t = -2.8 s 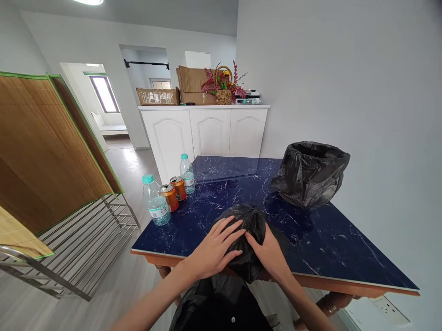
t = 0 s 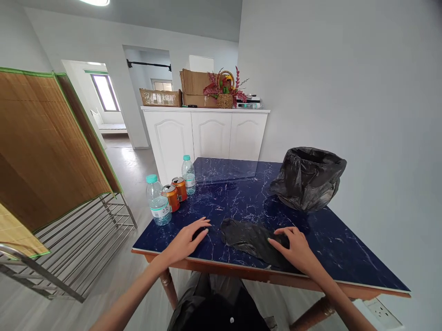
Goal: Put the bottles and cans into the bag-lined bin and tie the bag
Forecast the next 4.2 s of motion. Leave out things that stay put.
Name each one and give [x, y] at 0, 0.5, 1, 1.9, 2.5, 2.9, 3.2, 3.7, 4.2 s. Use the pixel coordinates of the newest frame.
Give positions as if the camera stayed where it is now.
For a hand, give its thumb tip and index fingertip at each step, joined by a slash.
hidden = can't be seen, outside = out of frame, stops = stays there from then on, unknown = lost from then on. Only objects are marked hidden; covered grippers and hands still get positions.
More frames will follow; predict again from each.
flat black plastic bag: [256, 242] [279, 233] [324, 233] [334, 236] stops
pink waste bin: [309, 181] [309, 181] [309, 181] [281, 185] [238, 200] [242, 201] stops
black bin liner bag: [309, 178] [309, 178] [309, 178] [280, 180] [238, 197] [245, 193] stops
clear bottle with teal cap: [158, 201] [158, 201] [158, 201] [158, 201] [158, 201] [158, 201] [158, 201] [130, 177] [243, 155]
left hand: [209, 233]/[215, 227] [205, 230]/[208, 232] [205, 230]/[208, 233] [203, 231]/[206, 233] [203, 232]/[205, 234] [171, 214]/[175, 209] [155, 180]/[148, 168] [108, 158]/[99, 147] [254, 139]/[244, 137]
right hand: [271, 239]/[273, 235] [293, 224]/[297, 218] [347, 226]/[351, 220] [286, 167]/[289, 169] [255, 195]/[257, 169] [275, 224]/[271, 215] [273, 229]/[268, 228] stops

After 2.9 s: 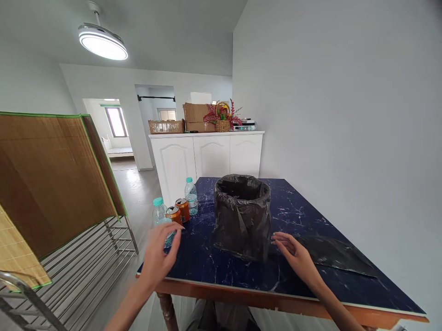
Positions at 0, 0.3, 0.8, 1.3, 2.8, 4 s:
clear bottle with teal cap: [161, 216] [161, 216] [153, 204] [239, 180] [221, 195] hidden
left hand: [179, 235]/[183, 229] [165, 203]/[159, 192] [137, 191]/[129, 182] [245, 168]/[239, 165] [196, 181]/[193, 176] [228, 169]/[232, 172]
right hand: [278, 242]/[274, 234] [276, 248]/[273, 247] stops

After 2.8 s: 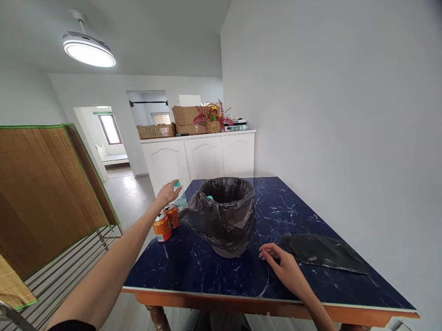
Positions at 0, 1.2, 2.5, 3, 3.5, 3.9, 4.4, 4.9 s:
orange drink can: [162, 228] [162, 228] [162, 228] [159, 230] [189, 171] [222, 197] stops
left hand: [183, 187]/[180, 181] [206, 174]/[213, 177] [221, 185]/[217, 177] [172, 221]/[163, 215] [186, 167]/[179, 160] [203, 180]/[197, 168] [179, 249]/[176, 239] [176, 253]/[175, 241]

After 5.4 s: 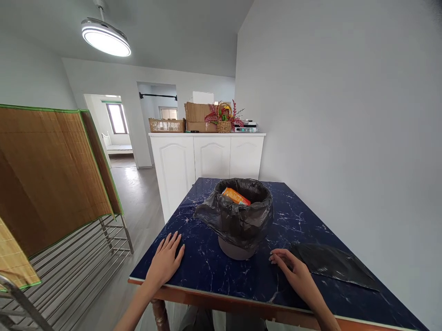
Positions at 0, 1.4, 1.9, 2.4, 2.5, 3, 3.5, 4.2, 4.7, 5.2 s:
black bin liner bag: [238, 215] [238, 215] [238, 215] [243, 213] [244, 209] [242, 184] [242, 167] [162, 210] [166, 235] [167, 267]
orange drink can: [236, 197] [236, 197] [236, 197] [236, 197] [236, 197] hidden hidden hidden [167, 210] hidden
left hand: [184, 247]/[182, 235] [181, 247]/[183, 236] [185, 247]/[186, 237] [206, 191]/[211, 194] [213, 190]/[211, 184] [220, 159]/[217, 157] unknown
right hand: [275, 256]/[271, 255] [276, 257]/[272, 255] [274, 257]/[271, 255] [275, 205]/[275, 211] [274, 200]/[275, 203] [274, 165]/[280, 165] [282, 128]/[289, 131] [230, 123]/[234, 129] [228, 186]/[223, 201] [251, 217]/[238, 218]

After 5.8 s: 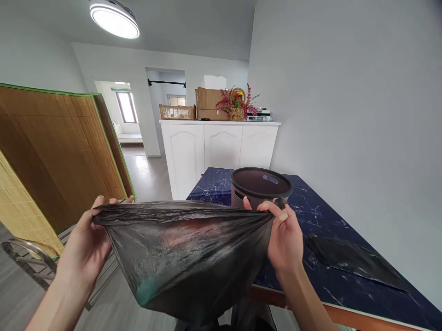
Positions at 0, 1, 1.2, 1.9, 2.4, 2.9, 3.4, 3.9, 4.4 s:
black bin liner bag: [190, 257] [196, 272] [195, 274] [200, 273] [204, 275] [205, 271] [202, 263] [203, 226] [206, 245]
left hand: [112, 207]/[103, 203] [146, 208]/[154, 216] [143, 208]/[157, 217] [162, 269]/[157, 223] [192, 247]/[185, 218] [169, 201]/[173, 203] [184, 187]/[184, 189] [198, 161]/[199, 170] unknown
right hand: [283, 200]/[280, 221] [212, 251]/[213, 254] [212, 252]/[213, 258] [211, 251]/[210, 254] [212, 249]/[210, 252] [228, 226]/[219, 236] [238, 209]/[234, 220] [230, 197]/[233, 206] [225, 200]/[227, 194]

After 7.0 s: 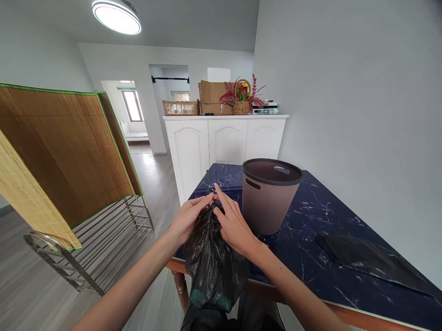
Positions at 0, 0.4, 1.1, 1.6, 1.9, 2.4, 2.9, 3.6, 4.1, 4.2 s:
black bin liner bag: [214, 257] [214, 256] [213, 254] [209, 255] [218, 270] [411, 287] [346, 202] [329, 208] [335, 208] [335, 208]
left hand: [213, 195]/[217, 204] [210, 196]/[213, 201] [193, 204]/[195, 214] [191, 205]/[195, 211] [181, 203]/[192, 207] [195, 215]/[195, 221] [199, 221]/[197, 225] stops
right hand: [227, 219]/[204, 206] [235, 222]/[209, 212] [245, 236]/[232, 232] [213, 231]/[209, 226] [229, 238]/[226, 241] [411, 239]/[405, 232] [366, 184]/[365, 186] [342, 202]/[342, 196] [293, 242]/[289, 239] [291, 243]/[288, 241]

